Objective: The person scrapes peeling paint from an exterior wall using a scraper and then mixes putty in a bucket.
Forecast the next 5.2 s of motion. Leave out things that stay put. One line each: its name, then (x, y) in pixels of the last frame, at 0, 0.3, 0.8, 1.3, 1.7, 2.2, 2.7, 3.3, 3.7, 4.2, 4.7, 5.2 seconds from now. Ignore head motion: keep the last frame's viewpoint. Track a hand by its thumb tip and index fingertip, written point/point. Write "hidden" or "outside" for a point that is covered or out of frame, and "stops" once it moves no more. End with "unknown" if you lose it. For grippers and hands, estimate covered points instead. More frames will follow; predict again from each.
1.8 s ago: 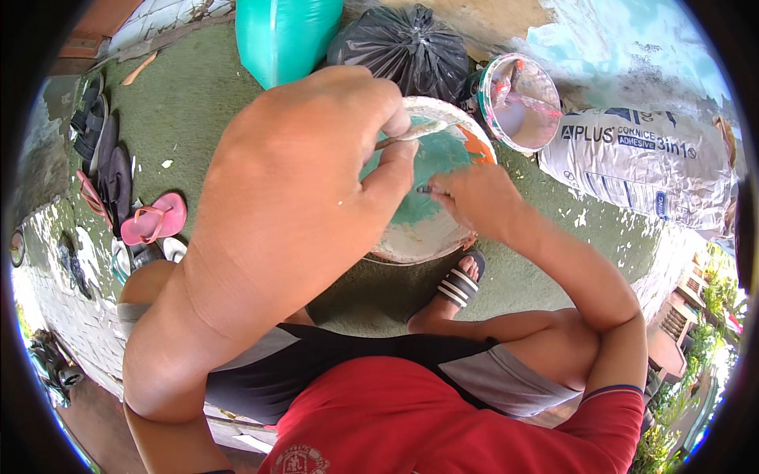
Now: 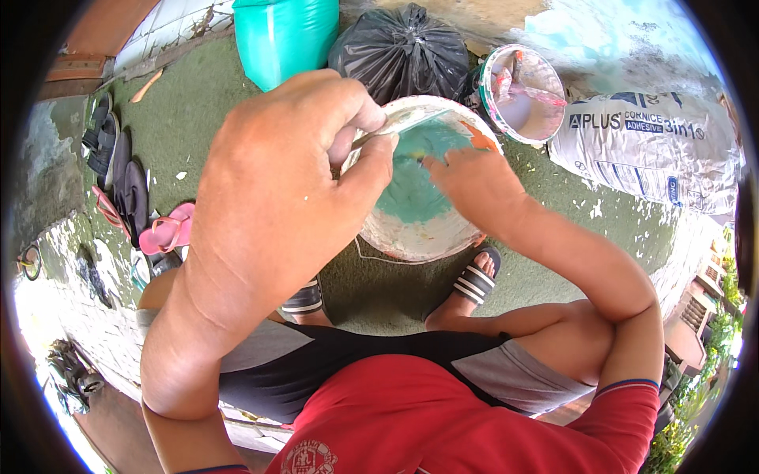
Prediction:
narrow dark-handled putty knife: (423, 160) (422, 180) (432, 167) (414, 183) (426, 174) (431, 153) (448, 154) (442, 189) (437, 170) (428, 170) (460, 148) (453, 148)
left hand: (371, 140)/(366, 126) (373, 142)/(369, 128) (370, 137)/(365, 124) (380, 140)/(371, 128) (373, 142)/(364, 130) (369, 139)/(360, 127) (370, 137)/(364, 127) (369, 140)/(359, 128) (369, 139)/(359, 130) (375, 141)/(362, 131) (368, 141)/(354, 132) (375, 147)/(356, 138)
right hand: (441, 182)/(436, 170) (426, 181)/(437, 174) (436, 171)/(444, 170) (419, 183)/(423, 178) (418, 179)/(423, 174) (436, 155)/(443, 155) (450, 159)/(461, 159) (456, 199)/(452, 185) (471, 189)/(453, 173) (460, 188)/(441, 171) (467, 158)/(473, 147) (465, 151)/(479, 134)

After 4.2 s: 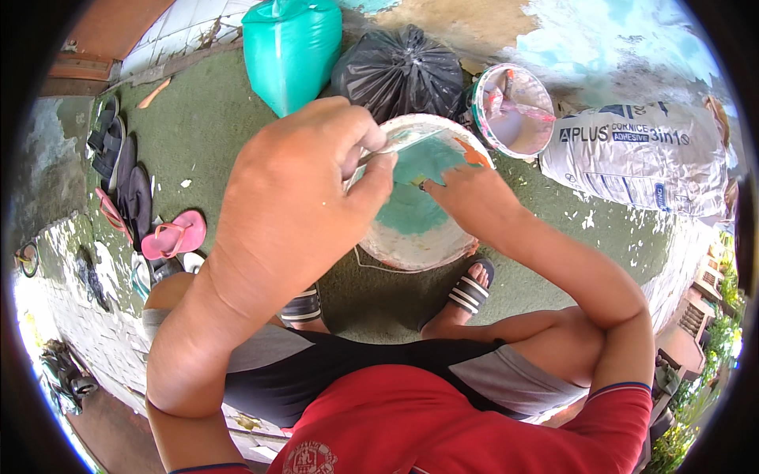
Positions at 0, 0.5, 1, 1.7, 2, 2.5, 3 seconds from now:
large white bucket of green putty: (419, 193) (419, 193) (419, 193) (419, 193) (419, 193) (419, 193) (233, 375)
wide flat scraper blade: (406, 142) (400, 145) (403, 153) (416, 173) (445, 180) (455, 195) outside
narrow dark-handled putty knife: (423, 185) (454, 164) (447, 164) (445, 147) (443, 140) (443, 140) hidden
left hand: (376, 158)/(364, 149) (369, 158)/(357, 149) (375, 163)/(358, 155) (410, 191)/(395, 177) (366, 192)/(339, 176) (372, 204)/(359, 196) (246, 400)/(237, 394)
right hand: (453, 201)/(436, 186) (460, 173)/(466, 163) (458, 167)/(471, 150) (430, 194)/(430, 174) (466, 186)/(471, 171) (479, 188)/(465, 149) unknown

